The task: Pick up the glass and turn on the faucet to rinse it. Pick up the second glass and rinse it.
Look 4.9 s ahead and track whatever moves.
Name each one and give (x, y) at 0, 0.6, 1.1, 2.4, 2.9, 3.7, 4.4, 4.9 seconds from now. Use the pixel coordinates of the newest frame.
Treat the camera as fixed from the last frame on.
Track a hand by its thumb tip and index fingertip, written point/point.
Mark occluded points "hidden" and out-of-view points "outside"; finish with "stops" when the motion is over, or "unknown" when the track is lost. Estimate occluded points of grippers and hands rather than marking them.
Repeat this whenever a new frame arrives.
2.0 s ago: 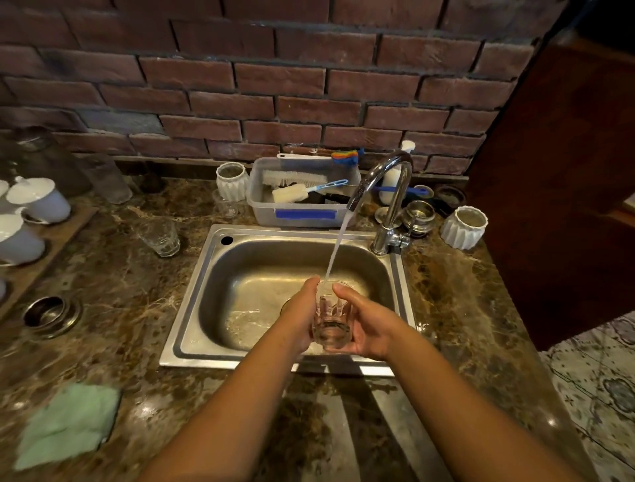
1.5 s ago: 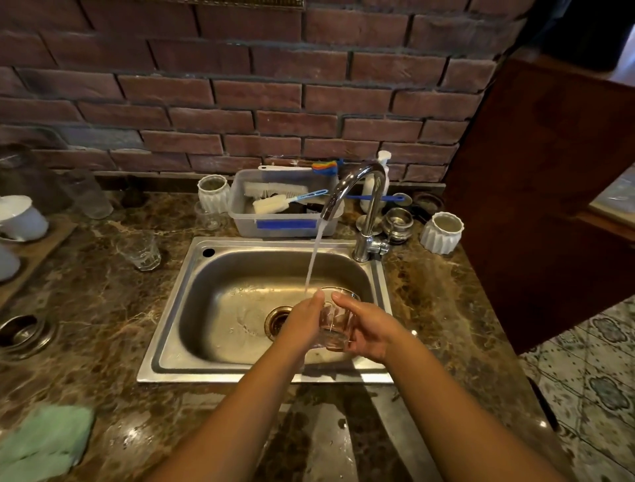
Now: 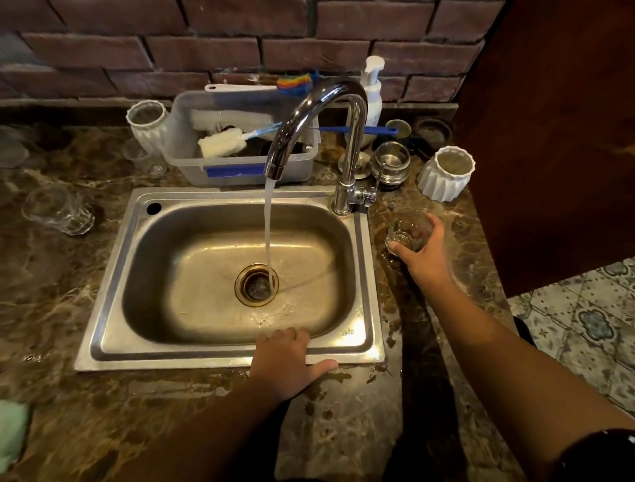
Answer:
clear drinking glass: (61, 211) (61, 211) (61, 211) (161, 269) (270, 249) (263, 246) (261, 224) (260, 235)
left hand: (336, 361)/(305, 337) (200, 361)/(195, 341) (153, 365)/(143, 326) (183, 373)/(173, 332) (238, 275)/(246, 280) (243, 223)/(271, 244) (258, 209)/(278, 225) (264, 226)/(286, 233)
right hand: (387, 243)/(427, 215) (275, 310)/(297, 284) (75, 273)/(108, 230) (139, 287)/(160, 242) (248, 256)/(279, 223) (247, 259)/(242, 233) (249, 224)/(241, 239) (251, 241)/(261, 242)

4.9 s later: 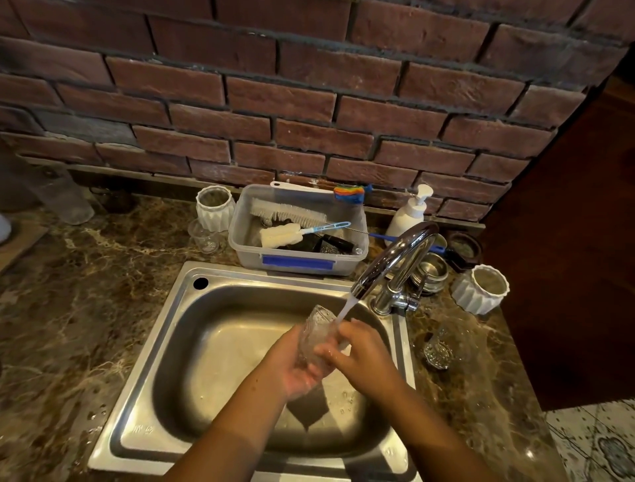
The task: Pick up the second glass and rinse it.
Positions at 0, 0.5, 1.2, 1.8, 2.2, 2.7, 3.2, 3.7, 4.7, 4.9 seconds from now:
clear drinking glass: (317, 336) (320, 328) (320, 330) (316, 333) (323, 338) (328, 357) (335, 346) (327, 335) (318, 320) (320, 321)
left hand: (319, 325)/(339, 335) (301, 308)/(312, 312) (305, 313)/(320, 322) (305, 315)/(320, 326) (303, 323)/(321, 327) (318, 312)/(334, 328) (313, 306)/(352, 321) (299, 297)/(344, 316) (317, 301)/(336, 319) (309, 302)/(322, 307)
right hand: (314, 345)/(323, 347) (315, 320)/(302, 333) (307, 337)/(297, 343) (308, 334)/(302, 349) (313, 322)/(308, 346) (319, 311)/(318, 338) (332, 295)/(329, 310) (327, 281)/(329, 300) (315, 335)/(310, 336) (321, 334)/(311, 331)

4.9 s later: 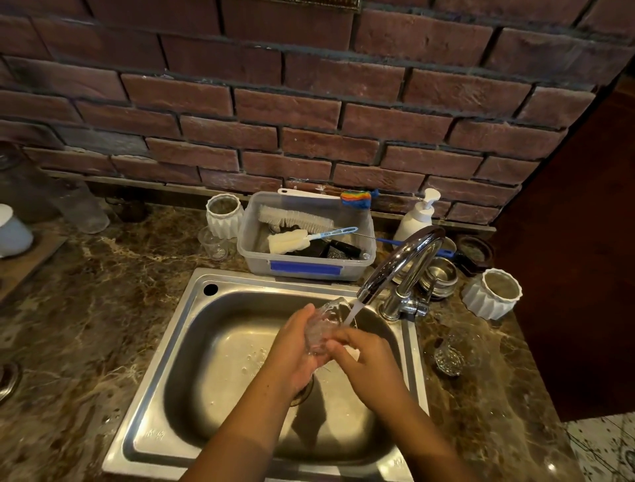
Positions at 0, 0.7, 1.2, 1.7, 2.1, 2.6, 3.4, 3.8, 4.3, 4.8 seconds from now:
clear drinking glass: (326, 326) (330, 335) (323, 334) (329, 335) (330, 336) (343, 339) (346, 382) (334, 341) (338, 336) (334, 333)
left hand: (316, 308)/(329, 313) (316, 314)/(330, 323) (314, 324)/(329, 335) (318, 324)/(332, 334) (323, 317)/(336, 330) (337, 315)/(363, 328) (331, 353)/(343, 355) (306, 313)/(330, 315) (323, 312)/(328, 302) (318, 311)/(317, 303)
right hand: (328, 340)/(318, 337) (326, 340)/(317, 349) (312, 351)/(305, 358) (317, 354)/(309, 363) (326, 338)/(317, 348) (340, 305)/(349, 306) (326, 374)/(339, 358) (317, 371)/(334, 321) (320, 367)/(335, 311) (316, 365)/(330, 310)

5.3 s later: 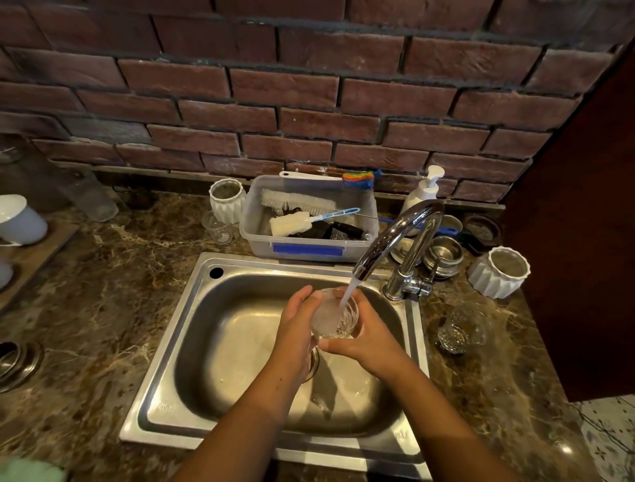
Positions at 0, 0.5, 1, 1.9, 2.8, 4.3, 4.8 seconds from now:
clear drinking glass: (333, 315) (335, 312) (329, 340) (330, 357) (333, 341) (321, 305) (336, 329)
left hand: (318, 292)/(315, 284) (319, 293)/(315, 284) (325, 292)/(321, 276) (307, 326)/(344, 342) (332, 299)/(340, 317) (317, 286)/(340, 298) (317, 299)/(345, 315)
right hand: (317, 345)/(332, 292) (316, 343)/(329, 290) (320, 340)/(323, 310) (330, 318)/(332, 329) (331, 290)/(329, 309) (313, 290)/(319, 275) (340, 278)/(337, 289)

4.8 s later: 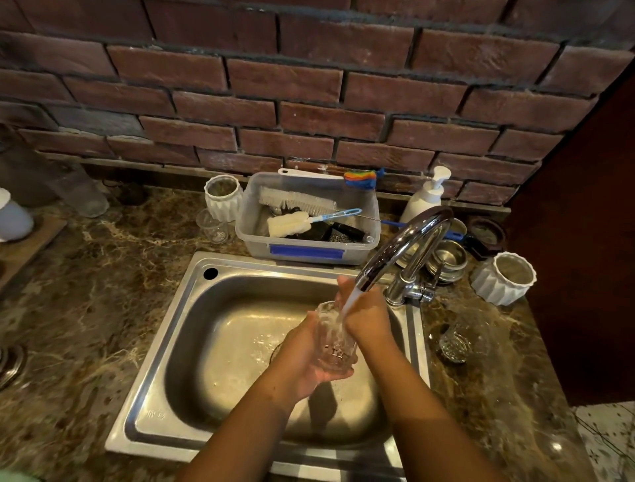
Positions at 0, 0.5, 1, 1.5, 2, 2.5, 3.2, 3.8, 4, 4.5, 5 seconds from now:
clear drinking glass: (334, 338) (331, 326) (332, 330) (317, 316) (336, 325) (329, 353) (327, 409) (371, 426) (390, 436) (475, 415) (483, 399)
left hand: (316, 306)/(345, 323) (320, 296)/(347, 311) (318, 301)/(343, 317) (313, 297)/(338, 303) (320, 300)/(350, 319) (325, 319)/(337, 338) (325, 385)/(339, 408) (361, 450)/(355, 413) (383, 463)/(369, 417) outside/(341, 443) (371, 481)/(338, 445)
right hand: (340, 283)/(337, 296) (317, 294)/(322, 287) (335, 284)/(334, 308) (300, 309)/(316, 279) (335, 269)/(335, 287) (334, 318)/(316, 333) (330, 388)/(299, 425) (350, 460)/(378, 409) (376, 479)/(399, 422) (460, 435)/(494, 397) (468, 416)/(506, 384)

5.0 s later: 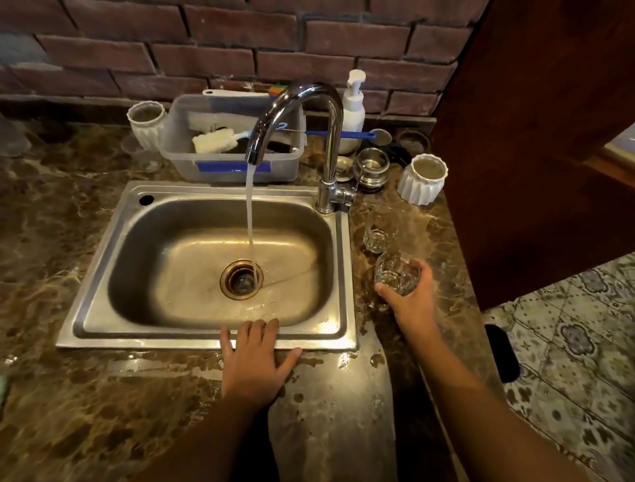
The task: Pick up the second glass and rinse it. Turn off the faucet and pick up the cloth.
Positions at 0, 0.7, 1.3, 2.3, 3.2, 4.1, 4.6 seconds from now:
clear drinking glass: (395, 276) (391, 282) (388, 289) stops
green cloth: (3, 388) (3, 388) (3, 388) (3, 388) (3, 388) (23, 415) (81, 357)
left hand: (296, 344)/(275, 329) (297, 343)/(277, 325) (299, 346)/(272, 331) (296, 351)/(265, 337) (206, 344)/(212, 334) outside outside
right hand: (375, 285)/(409, 258) (367, 295)/(403, 269) (337, 202)/(368, 179) (347, 191)/(363, 179) (210, 298)/(199, 301) outside (47, 366)/(51, 356)

